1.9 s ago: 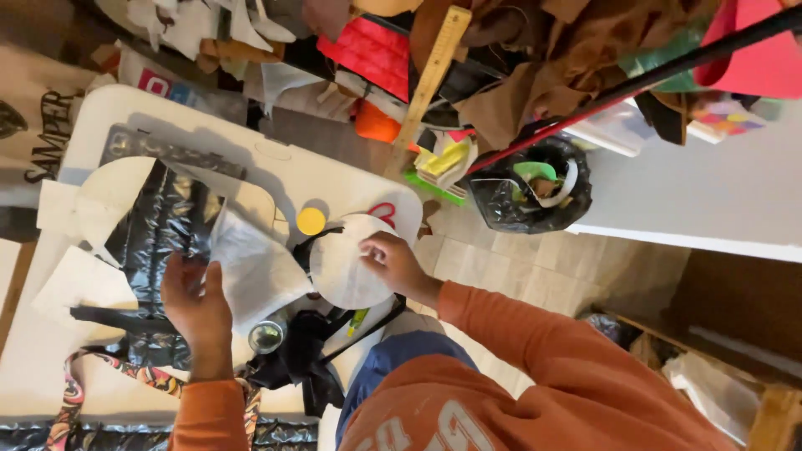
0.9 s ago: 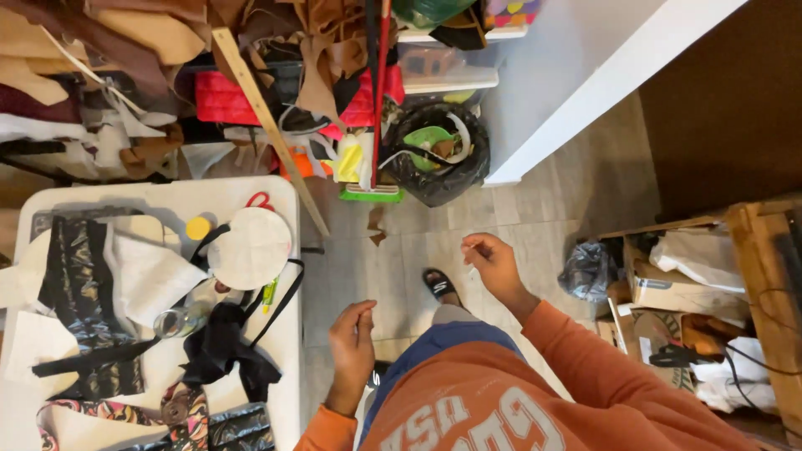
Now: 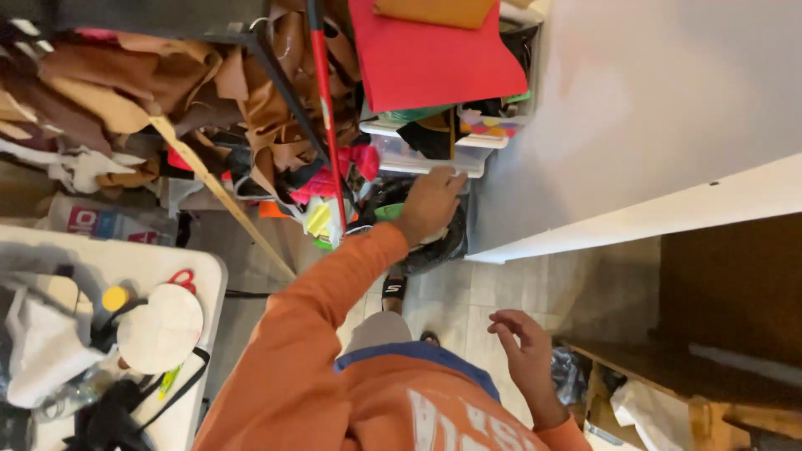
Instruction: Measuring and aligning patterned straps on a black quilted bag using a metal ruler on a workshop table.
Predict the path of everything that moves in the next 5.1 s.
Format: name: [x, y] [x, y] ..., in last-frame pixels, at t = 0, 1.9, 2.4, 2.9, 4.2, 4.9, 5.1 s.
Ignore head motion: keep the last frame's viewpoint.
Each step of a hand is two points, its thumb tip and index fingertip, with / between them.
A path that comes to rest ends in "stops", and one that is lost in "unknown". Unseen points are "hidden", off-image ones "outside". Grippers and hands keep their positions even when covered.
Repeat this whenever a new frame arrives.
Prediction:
red sheet: [432, 60] [405, 30] hidden hidden [428, 68] stops
left hand: [452, 198]/[462, 178] [361, 19]/[368, 10] unknown
right hand: [499, 324]/[494, 319] [497, 251]/[497, 246] [482, 249]/[481, 244] [490, 239]/[488, 236] [429, 272]/[422, 248] [334, 389]/[331, 387] [274, 444]/[273, 445]

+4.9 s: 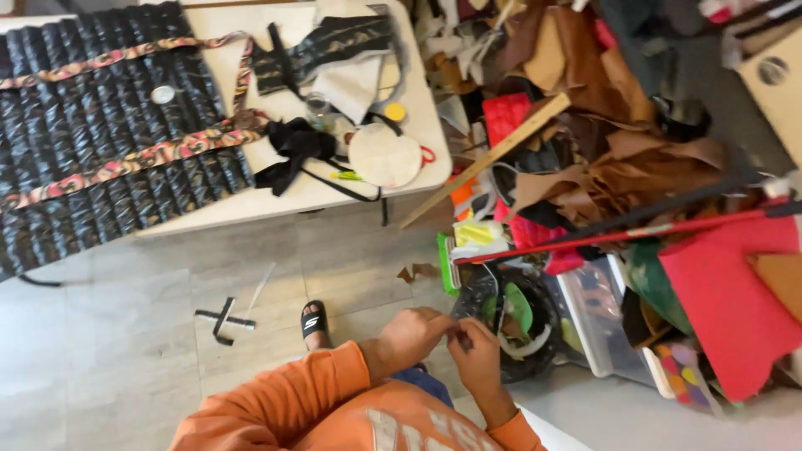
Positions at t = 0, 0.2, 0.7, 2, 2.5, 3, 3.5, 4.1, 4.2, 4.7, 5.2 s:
left hand: [443, 332]/[455, 325] [372, 295]/[381, 292] [297, 242]/[302, 238] [279, 158]/[284, 151] [162, 244]/[172, 237] [6, 337]/[17, 322] outside outside outside outside outside
right hand: [450, 333]/[450, 328] [384, 298]/[386, 298] [308, 240]/[309, 239] [291, 133]/[291, 133] [155, 220]/[143, 220] [17, 316]/[11, 317] outside outside outside outside outside

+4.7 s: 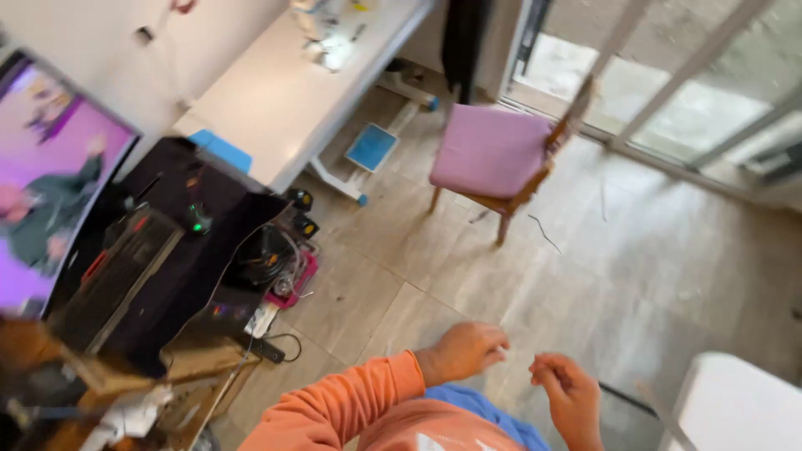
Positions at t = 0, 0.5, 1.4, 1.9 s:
left hand: [506, 363]/[501, 355] [530, 302]/[533, 305] [780, 236]/[776, 241] outside
right hand: [536, 371]/[534, 365] [614, 326]/[615, 319] outside outside

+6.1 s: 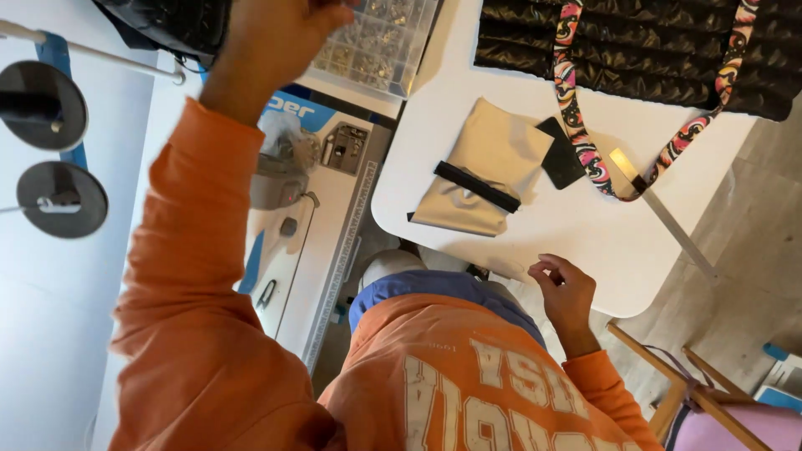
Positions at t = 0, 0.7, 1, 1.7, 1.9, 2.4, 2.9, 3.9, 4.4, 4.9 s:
left hand: [348, 7]/[339, 6] [507, 329]/[514, 337] [503, 329]/[508, 329] [423, 278]/[428, 275] [416, 270]/[419, 267] [480, 292]/[484, 304] [596, 401]/[594, 413] outside outside outside
right hand: [532, 269]/[540, 259] [629, 352]/[630, 346] [608, 363]/[607, 358] [514, 314]/[513, 305] [505, 314]/[503, 307] [537, 361]/[539, 352] [602, 429]/[600, 423] [800, 442]/outside outside outside

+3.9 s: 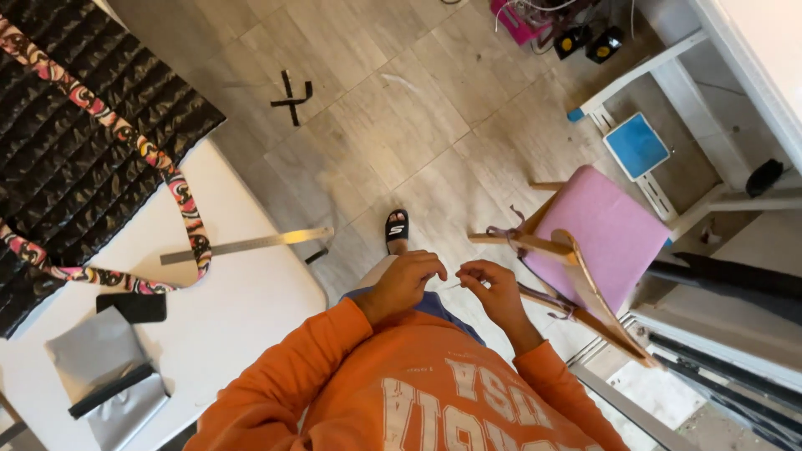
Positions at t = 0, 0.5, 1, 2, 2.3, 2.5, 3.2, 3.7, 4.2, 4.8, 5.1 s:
left hand: [438, 267]/[442, 279] [459, 129]/[466, 132] [446, 6]/outside outside outside outside outside outside outside outside outside
right hand: [460, 278]/[459, 268] [477, 155]/[476, 144] [452, 7]/outside outside outside outside outside outside outside outside outside

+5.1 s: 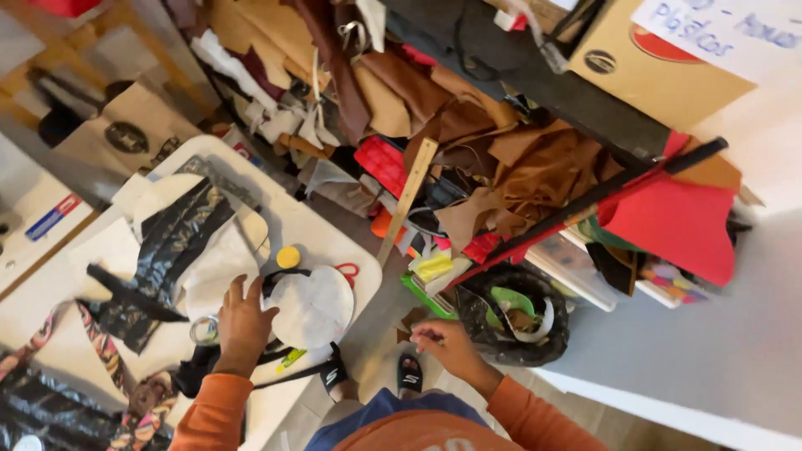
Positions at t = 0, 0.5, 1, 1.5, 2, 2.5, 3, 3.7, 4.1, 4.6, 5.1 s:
black quilted fabric piece: [169, 251] [169, 251] [183, 227] [164, 240] [174, 253] [161, 280] stops
white lining fabric piece: [219, 266] [221, 254] [168, 270] [112, 292] [218, 278] [237, 281] stops
black cloth scrap: [198, 372] [198, 372] [198, 372] [198, 372] [198, 372] [198, 372] [251, 361] [248, 367] [298, 338] [282, 309] [282, 309]
left hand: [275, 312]/[258, 277] [224, 280]/[232, 278] [143, 278]/[147, 262] [95, 295]/[97, 287] [196, 292]/[178, 272] [94, 422]/[79, 405] [231, 380]/[221, 364] [186, 432]/[202, 369] [274, 399]/[249, 375] [181, 339]/[194, 319] [196, 321]/[203, 317]
right hand: [416, 338]/[411, 335] [382, 320]/[380, 320] [362, 317]/[362, 318] [368, 331]/[364, 324] [362, 338]/[357, 332] [342, 350]/[335, 346] [306, 362]/[301, 359] [271, 369]/[264, 366] [301, 347]/[299, 330] [311, 326]/[316, 307] [342, 344]/[350, 333]

